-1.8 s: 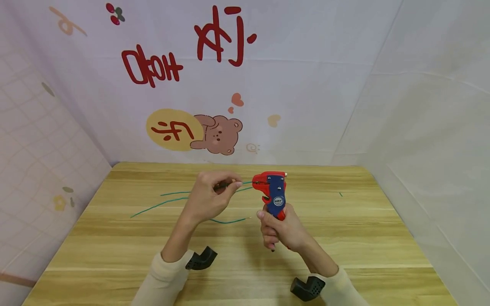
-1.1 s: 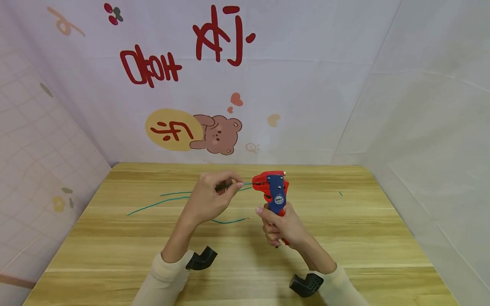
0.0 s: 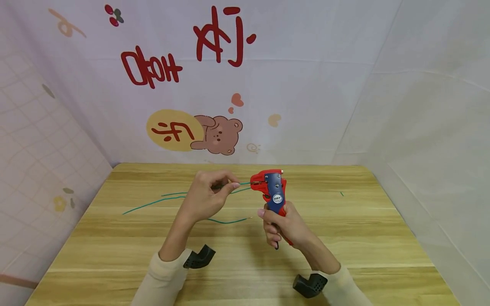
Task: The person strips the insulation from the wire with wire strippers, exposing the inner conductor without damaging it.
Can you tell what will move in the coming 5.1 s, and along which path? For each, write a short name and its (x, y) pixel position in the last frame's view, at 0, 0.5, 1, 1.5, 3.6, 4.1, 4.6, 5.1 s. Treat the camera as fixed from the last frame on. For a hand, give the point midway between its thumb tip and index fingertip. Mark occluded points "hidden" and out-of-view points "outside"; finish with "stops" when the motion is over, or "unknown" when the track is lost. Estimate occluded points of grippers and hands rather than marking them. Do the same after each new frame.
red and blue wire stripper: (276, 198) (279, 200) (278, 198) (277, 196) hidden (312, 181) (308, 180) (305, 180)
long green wire: (184, 196) (185, 198) (184, 196) (184, 195) hidden (159, 198) (169, 195) (179, 198)

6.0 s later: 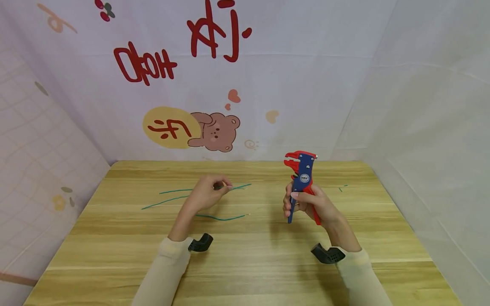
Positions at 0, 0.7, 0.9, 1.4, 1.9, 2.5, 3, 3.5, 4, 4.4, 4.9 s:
red and blue wire stripper: (304, 179) (304, 178) (304, 178) (303, 179) (305, 178) (301, 179) (298, 180) (297, 182) stops
long green wire: (186, 196) (192, 200) (193, 200) (193, 204) stops
long green wire: (191, 190) (191, 190) (191, 190) (191, 190) (191, 190) (191, 190) (206, 191) (205, 193) (200, 197) (197, 192) (198, 188)
left hand: (231, 189) (234, 197) (235, 200) (234, 201) (233, 194) (238, 189) (238, 191) (237, 192) (233, 190) (232, 186) (235, 180)

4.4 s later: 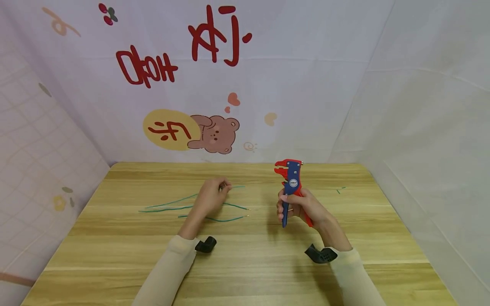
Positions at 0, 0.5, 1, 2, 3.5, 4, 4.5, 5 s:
red and blue wire stripper: (293, 184) (292, 185) (287, 189) (283, 191) (279, 196) stops
long green wire: (196, 195) (197, 189) (197, 190) (192, 196) (191, 199) stops
left hand: (231, 188) (234, 182) (238, 181) (241, 181) (246, 186) (247, 188) stops
right hand: (281, 199) (280, 201) (276, 206) (273, 211) (269, 219) stops

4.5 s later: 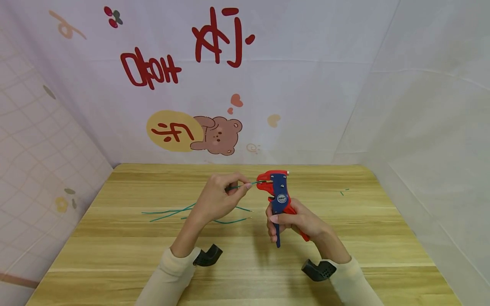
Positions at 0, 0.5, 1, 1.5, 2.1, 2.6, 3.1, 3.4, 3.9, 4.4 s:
right hand: (272, 222) (271, 223) (270, 223) (269, 223) (261, 223) stops

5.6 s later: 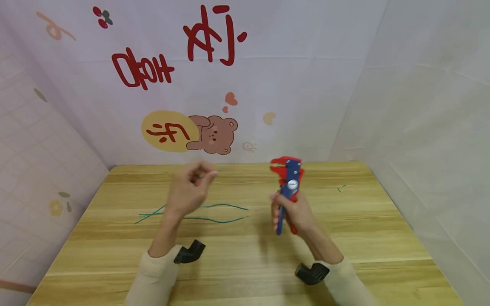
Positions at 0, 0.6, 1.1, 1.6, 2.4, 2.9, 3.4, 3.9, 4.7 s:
red and blue wire stripper: (292, 185) (297, 185) (295, 185) (295, 185) (293, 185) (293, 185) (296, 190) (299, 193) (303, 203)
long green wire: (171, 204) (153, 208) (159, 203) (164, 200) (169, 199) (171, 194) (176, 189) (181, 186) (189, 187)
right hand: (281, 199) (280, 200) (279, 199) (279, 200) (279, 201) (281, 201) (283, 206) (287, 210) (296, 219)

